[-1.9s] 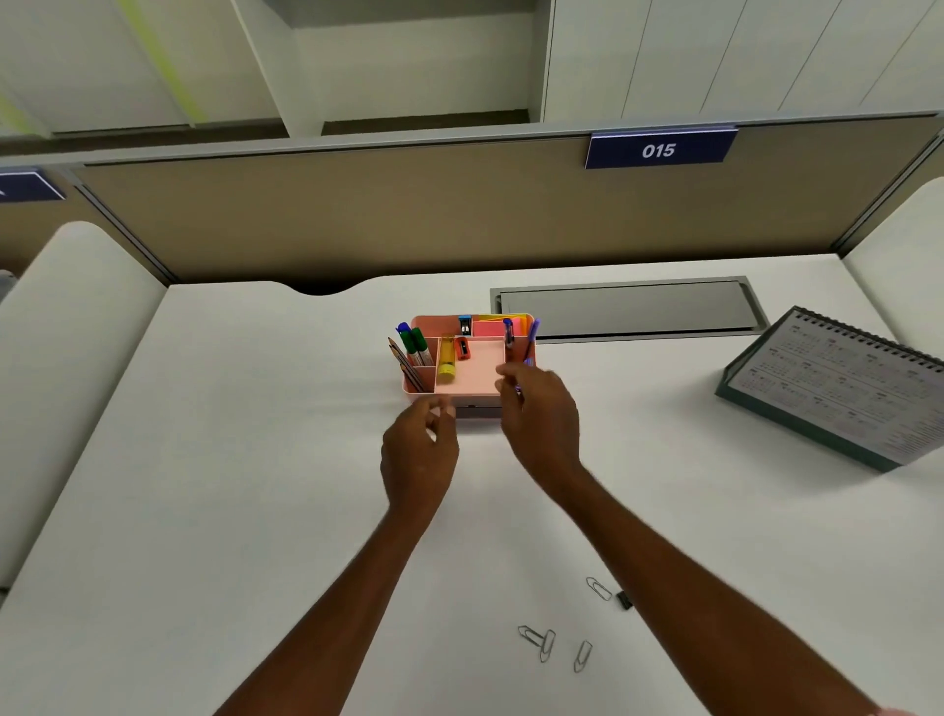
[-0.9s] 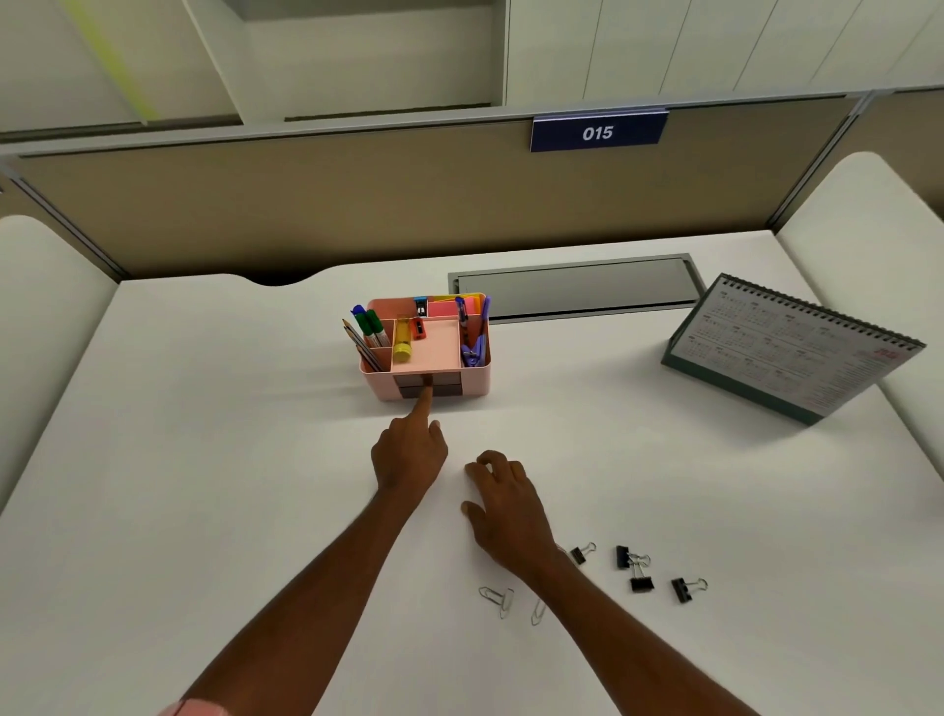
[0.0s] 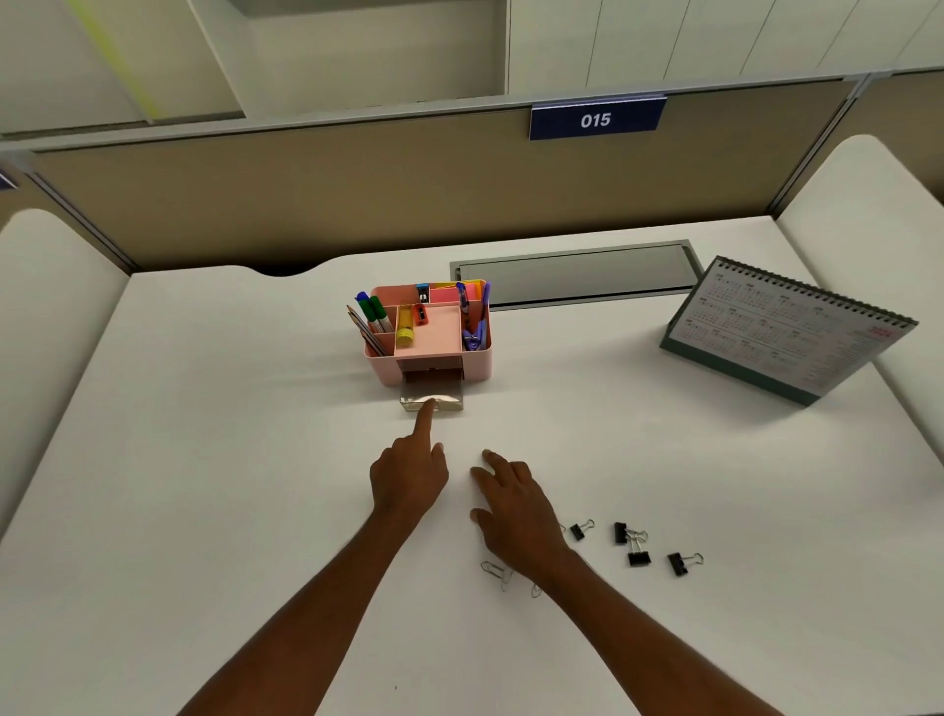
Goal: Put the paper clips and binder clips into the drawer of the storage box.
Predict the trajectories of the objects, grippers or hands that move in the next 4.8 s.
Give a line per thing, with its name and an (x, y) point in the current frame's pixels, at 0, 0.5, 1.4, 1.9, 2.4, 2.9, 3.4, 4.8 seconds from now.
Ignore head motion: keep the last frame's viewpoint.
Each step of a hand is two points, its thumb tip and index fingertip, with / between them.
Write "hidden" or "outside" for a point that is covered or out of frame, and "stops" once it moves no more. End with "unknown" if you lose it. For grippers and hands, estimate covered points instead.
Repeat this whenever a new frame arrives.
silver paper clip: (493, 570) (493, 570) (471, 545) (475, 552) (494, 553) (502, 532) hidden hidden
silver paper clip: (537, 589) (545, 575) (540, 529) (528, 534) stops
silver paper clip: (562, 527) (562, 527) (550, 511) (535, 514) (533, 507) (531, 499) (528, 492) (486, 444)
left hand: (439, 440)/(420, 397) (479, 517)/(493, 498) (483, 548)/(473, 534) (470, 553)/(466, 556) (484, 555)/(482, 569) (498, 536)/(498, 548) (422, 410)/(429, 403) (476, 439)/(475, 444)
right hand: (475, 508)/(476, 468) (499, 688)/(511, 587) (515, 608)/(557, 530) (545, 556)/(552, 519) (572, 572)/(548, 559) (561, 538)/(551, 528) (552, 497)/(537, 497) (513, 476)/(507, 467)

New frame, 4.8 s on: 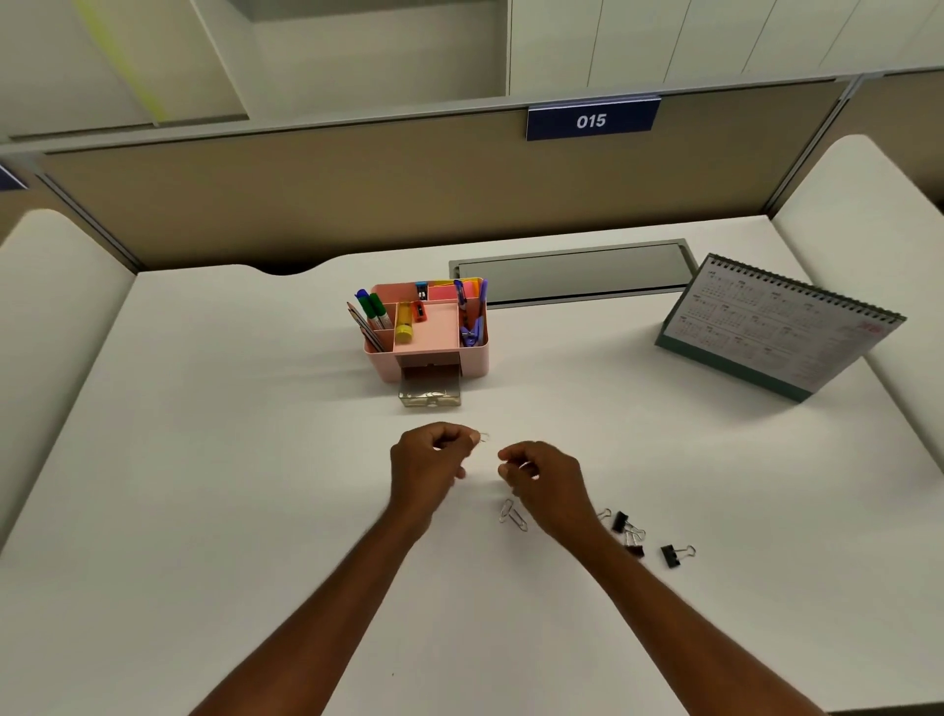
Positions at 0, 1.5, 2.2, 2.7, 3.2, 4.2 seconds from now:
silver paper clip: (506, 511) (493, 457) hidden hidden hidden hidden
left hand: (472, 431)/(471, 436) (487, 447)/(486, 448) (434, 373)/(421, 383) (426, 379)/(413, 389) (472, 455)/(474, 454) (498, 510)/(497, 508)
right hand: (508, 467)/(502, 459) (508, 460)/(502, 455) (532, 550)/(524, 528) (559, 602)/(533, 583) (559, 573)/(540, 577) (506, 506)/(505, 508)

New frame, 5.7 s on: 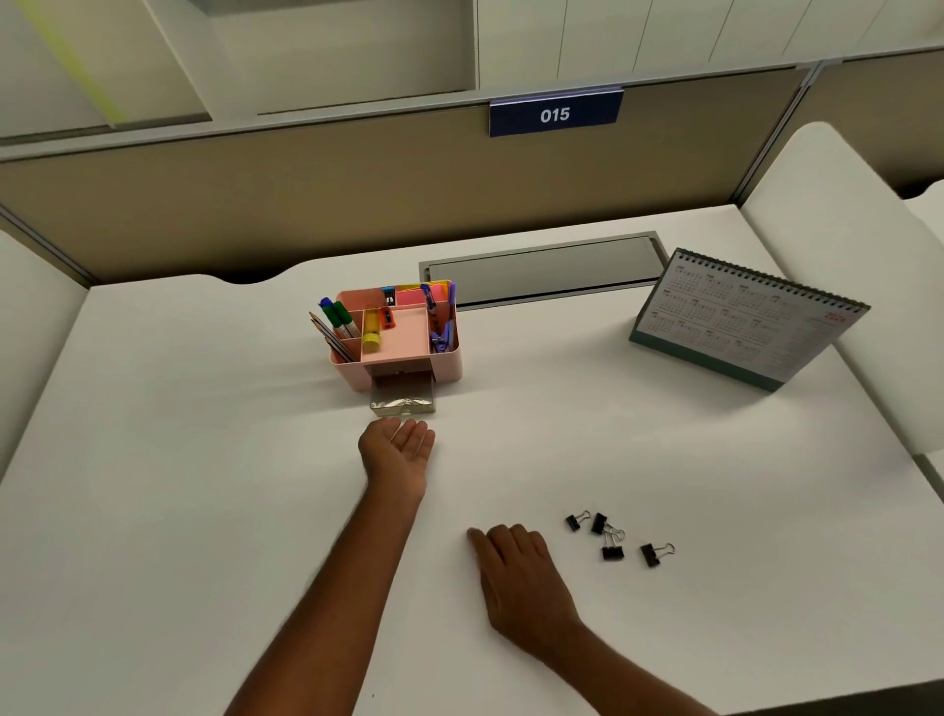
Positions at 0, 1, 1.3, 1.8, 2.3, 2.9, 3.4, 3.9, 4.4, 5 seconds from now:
lower clear drawer: (403, 399) (402, 380) (401, 378) (401, 378) (401, 378) hidden hidden hidden hidden hidden
upper clear drawer: (400, 368) (400, 368) (400, 368) (399, 368) (398, 369) (395, 392) (408, 396) stops
small black binder clip: (574, 521) (574, 521) (574, 521) (574, 521) (574, 521) (574, 521) (574, 521) (574, 520) (549, 512) (475, 480)
black binder clip: (612, 552) (612, 552) (612, 552) (612, 552) (612, 552) (612, 552) (612, 552) (612, 552) (594, 532) (564, 509)
black binder clip: (652, 555) (652, 555) (652, 555) (652, 555) (652, 555) (652, 555) (652, 555) (652, 555) (603, 508) (575, 479)
left hand: (395, 423)/(410, 417) (380, 380)/(411, 383) (380, 379)/(413, 374) (380, 382)/(411, 371) (374, 396)/(411, 382) (374, 421)/(411, 405) (445, 438)/(461, 444) (589, 543)/(581, 506) (557, 520)/(551, 509) (488, 484)/(488, 482)
right hand: (490, 572)/(478, 536) (488, 574)/(477, 536) (487, 574)/(476, 536) (487, 574)/(476, 536) (486, 572)/(477, 536) (489, 575)/(477, 537) (490, 570)/(477, 535) (563, 632)/(596, 573) (572, 553)/(624, 507) (600, 510)/(588, 468)

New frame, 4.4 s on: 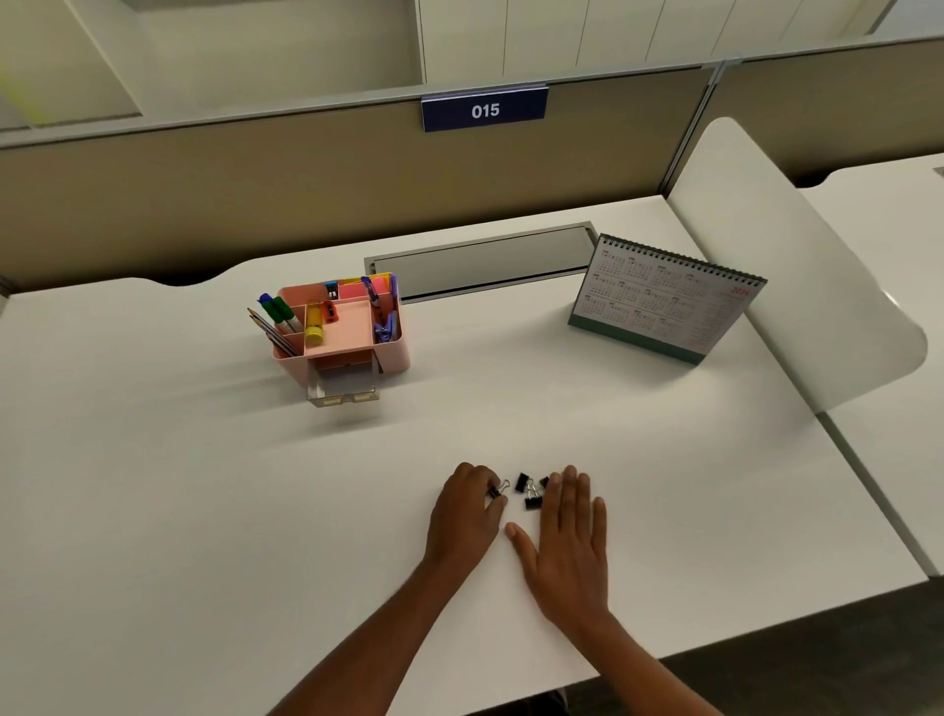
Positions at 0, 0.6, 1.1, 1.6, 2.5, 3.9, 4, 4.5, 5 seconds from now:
small black binder clip: (496, 490) (422, 464) (350, 369) (353, 373) stops
black binder clip: (524, 483) (524, 483) (524, 483) (524, 483) (467, 451) hidden hidden (346, 382) (346, 382)
black binder clip: (534, 502) (500, 479) (500, 479) (500, 479) (500, 479) (489, 483) (489, 483) (500, 478) (487, 478)
black binder clip: (546, 481) (521, 458) (515, 460) (514, 460) (512, 463) (481, 459) stops
left hand: (503, 496)/(497, 487) (434, 466)/(434, 464) (342, 365)/(340, 360) (342, 364)/(338, 364) (485, 458)/(483, 462) (338, 373)/(317, 383) (339, 374)/(316, 382) (438, 425)/(440, 430) (469, 464)/(471, 468)
right hand: (517, 525)/(564, 479) (544, 483)/(531, 445) (545, 469)/(529, 460) (538, 459)/(525, 450) (518, 477)/(510, 460) (484, 505)/(504, 492) (479, 502)/(502, 492) (508, 496)/(511, 485) (485, 494)/(489, 464)

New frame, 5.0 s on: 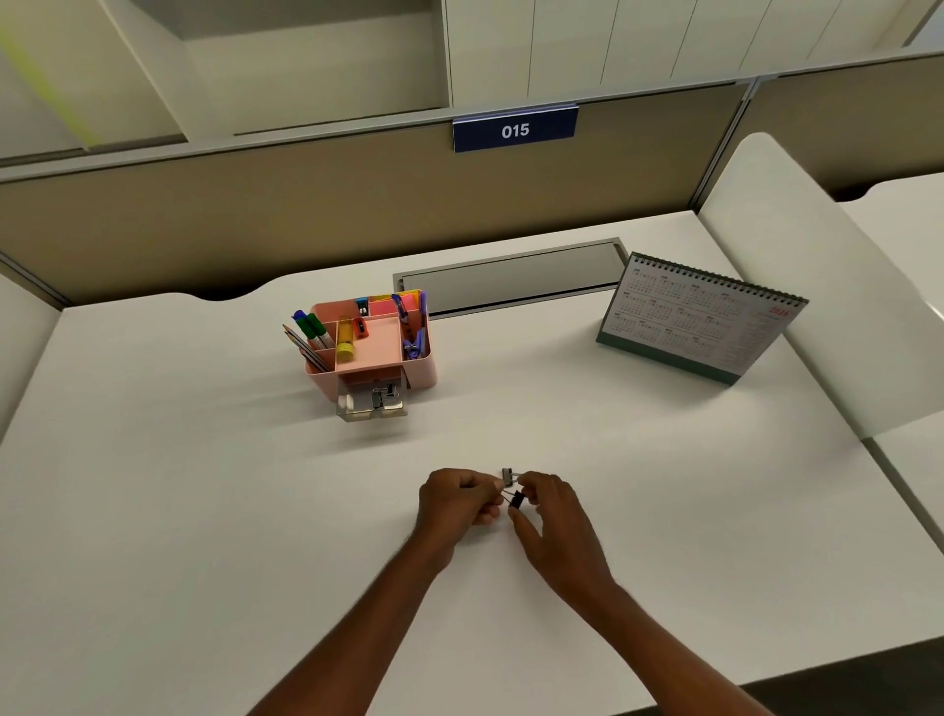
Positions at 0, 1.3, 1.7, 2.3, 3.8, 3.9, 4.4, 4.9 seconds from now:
upper clear drawer: (372, 400) (372, 400) (372, 400) (372, 400) (368, 396) (369, 395) (371, 376) (374, 375)
black binder clip: (516, 499) (394, 400) (395, 402) (395, 402) hidden hidden hidden hidden
black binder clip: (509, 477) (506, 474) (507, 475) (474, 475) hidden hidden hidden hidden
left hand: (498, 483)/(499, 488) (375, 380)/(371, 379) (448, 428)/(451, 432) (469, 464)/(470, 469) (396, 422)/(389, 415) (395, 420)/(388, 412) (397, 401)/(380, 372) (428, 430)/(410, 419)
right hand: (513, 514)/(517, 483) (507, 485)/(508, 468) (507, 486)/(508, 471) (482, 491)/(483, 457) (503, 510)/(504, 485) stops

